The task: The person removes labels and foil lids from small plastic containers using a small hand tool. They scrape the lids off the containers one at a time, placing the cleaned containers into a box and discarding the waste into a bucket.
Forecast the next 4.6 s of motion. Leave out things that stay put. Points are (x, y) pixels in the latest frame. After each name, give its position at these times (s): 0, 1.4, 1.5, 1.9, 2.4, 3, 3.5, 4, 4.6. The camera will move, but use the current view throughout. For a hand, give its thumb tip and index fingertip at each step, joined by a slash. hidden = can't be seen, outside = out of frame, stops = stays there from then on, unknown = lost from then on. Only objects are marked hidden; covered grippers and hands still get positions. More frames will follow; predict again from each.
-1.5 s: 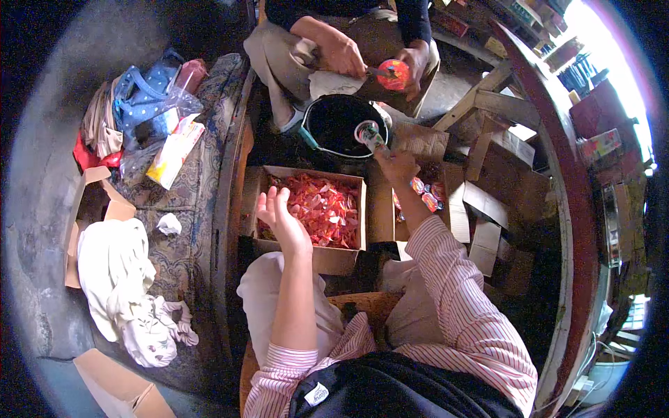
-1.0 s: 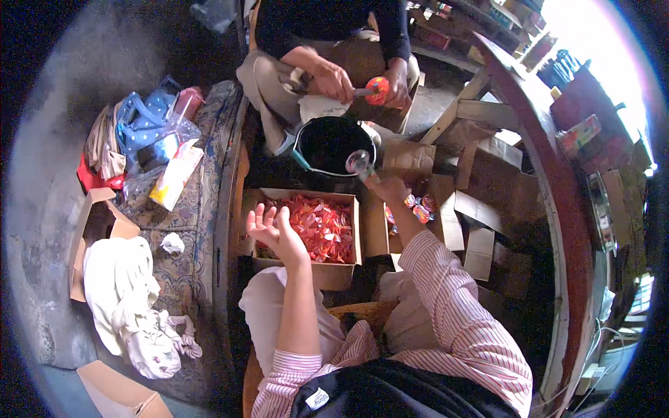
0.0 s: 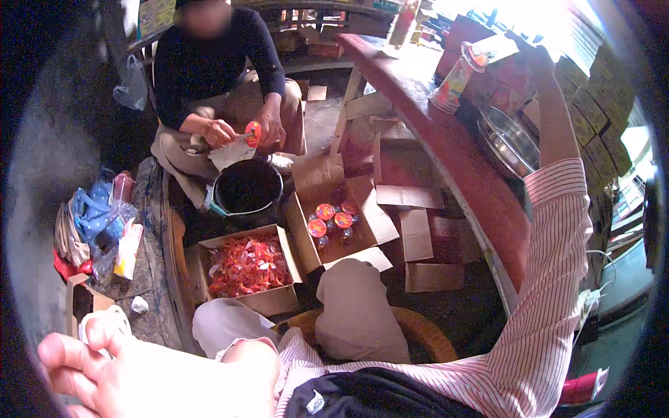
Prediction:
empty clear printed plastic cup: (489, 51) (497, 88) (498, 131) (500, 156) (466, 70) hidden hidden hidden hidden
plastic cup with red foil lid: hidden hidden hidden hidden hidden hidden hidden (351, 236) (328, 218)
right hand: (504, 40)/(512, 40) (482, 107)/(483, 104) (485, 140)/(487, 138) (496, 169)/(491, 152) (466, 52)/(469, 40) (437, 74)/(442, 63) (344, 231)/(344, 221) (344, 240)/(354, 237) (335, 232)/(333, 213)

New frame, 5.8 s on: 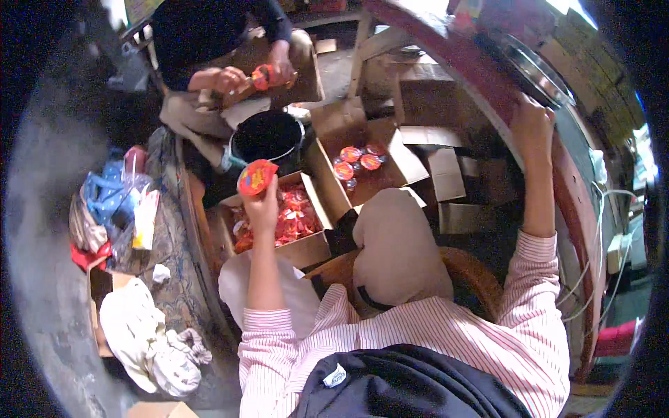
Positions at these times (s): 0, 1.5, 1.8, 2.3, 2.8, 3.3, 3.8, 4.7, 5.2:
small knife: hidden (246, 153) (257, 164) (261, 163) (264, 165) (271, 164) (281, 155) (267, 157) (267, 160)
left hand: (272, 175)/(261, 168) (265, 178)/(236, 163) (270, 176)/(244, 161) (277, 174)/(251, 161) (280, 177)/(255, 163) (281, 176)/(256, 163) (273, 174)/(243, 162) (283, 175)/(246, 173) (285, 176)/(248, 172)
right hand: (516, 106)/(517, 93) (265, 148)/(248, 145) (277, 159)/(261, 157) (281, 163)/(263, 160) (283, 167)/(266, 164) (294, 160)/(276, 160) (305, 147)/(289, 148) (279, 156)/(270, 151) (280, 162)/(269, 158)

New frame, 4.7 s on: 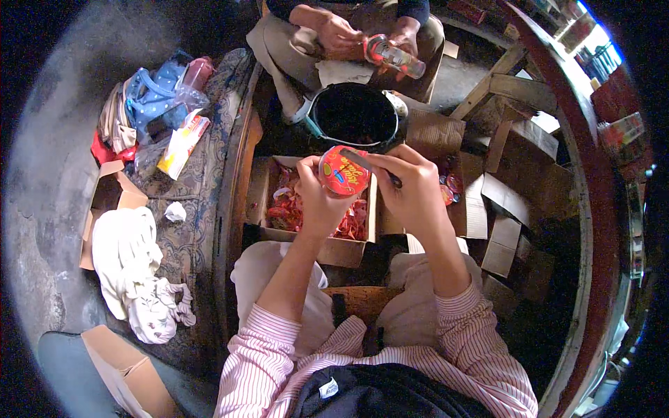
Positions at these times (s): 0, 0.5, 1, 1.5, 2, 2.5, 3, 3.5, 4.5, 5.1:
small knife: (365, 163) (360, 164) (361, 166) (358, 171) (359, 173) (362, 176) (453, 122) (490, 138) (493, 142) (495, 142)
plastic cup with red foil lid: (344, 171) (348, 174) (348, 172) (345, 172) (340, 168) (334, 164) (324, 162) (326, 127) (316, 122) (330, 117)
left hand: (366, 184)/(325, 160) (367, 185)/(328, 160) (366, 182)/(327, 159) (365, 181)/(326, 159) (365, 177)/(325, 158) (357, 173)/(314, 156) (344, 167)/(306, 156) (338, 131)/(317, 117) (338, 120)/(340, 117) (338, 113)/(338, 106)
right hand: (379, 170)/(371, 158) (375, 175)/(364, 164) (377, 178)/(364, 168) (372, 179)/(363, 170) (380, 181)/(369, 174) (388, 186)/(377, 178) (461, 141)/(469, 120) (492, 152)/(500, 143) (493, 156)/(503, 148) (494, 155)/(505, 148)

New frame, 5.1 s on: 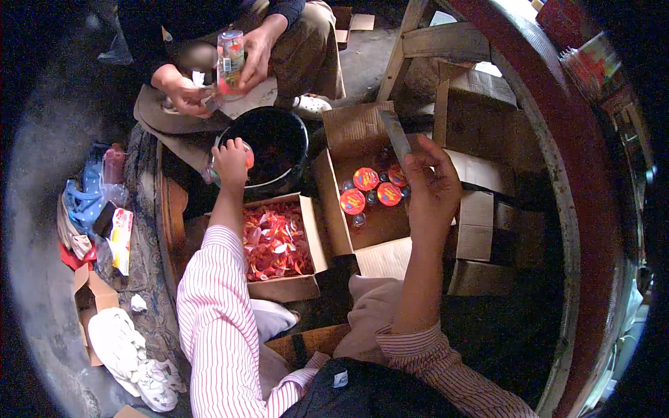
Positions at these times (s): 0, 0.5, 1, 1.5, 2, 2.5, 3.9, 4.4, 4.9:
small knife: (398, 139) (395, 138) (388, 137) (394, 138) (378, 127) (274, 176) (230, 276) (233, 273) (233, 270)
plastic cup with red foil lid: (232, 162) (229, 173) (228, 170) (242, 163) (222, 175) (189, 258) (223, 284) (232, 285) (233, 294)
left hand: (239, 154)/(236, 147) (240, 163)/(234, 156) (238, 168)/(229, 158) (246, 170)/(242, 157) (234, 163)/(223, 161) (209, 256)/(180, 239) (253, 294)/(204, 268) (263, 298)/(216, 266) (261, 307)/(222, 269)
right hand: (402, 158)/(417, 140) (400, 158)/(413, 140) (395, 160)/(408, 139) (398, 159)/(409, 139) (378, 151)/(393, 129) (275, 200)/(277, 182) (245, 288)/(238, 284) (254, 287)/(238, 281) (255, 282)/(241, 276)

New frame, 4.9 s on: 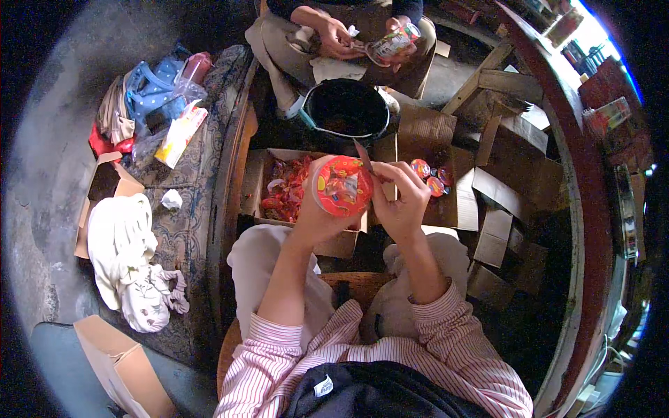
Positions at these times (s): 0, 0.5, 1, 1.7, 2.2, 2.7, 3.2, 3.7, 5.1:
plastic cup with red foil lid: (342, 187) (336, 180) (337, 175) (342, 177) (346, 182) (336, 171) (333, 168) (339, 170) (344, 172)
left hand: (364, 206)/(343, 161) (352, 192)/(337, 158) (354, 190)/(339, 160) (358, 197)/(349, 164) (361, 202)/(353, 166) (351, 184)/(340, 156) (350, 182)/(336, 154) (356, 192)/(335, 155) (355, 193)/(342, 156)

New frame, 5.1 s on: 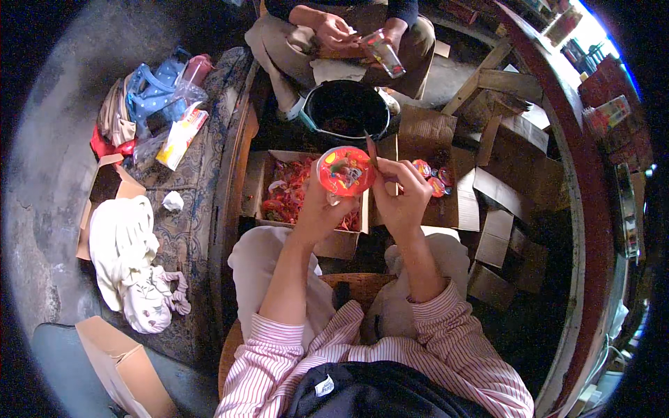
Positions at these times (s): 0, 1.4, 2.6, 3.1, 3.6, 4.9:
left hand: (356, 195)/(342, 158) (356, 202)/(351, 173) (356, 202)/(350, 171) (360, 206)/(353, 175) (356, 193)/(340, 162) (358, 196)/(347, 166)

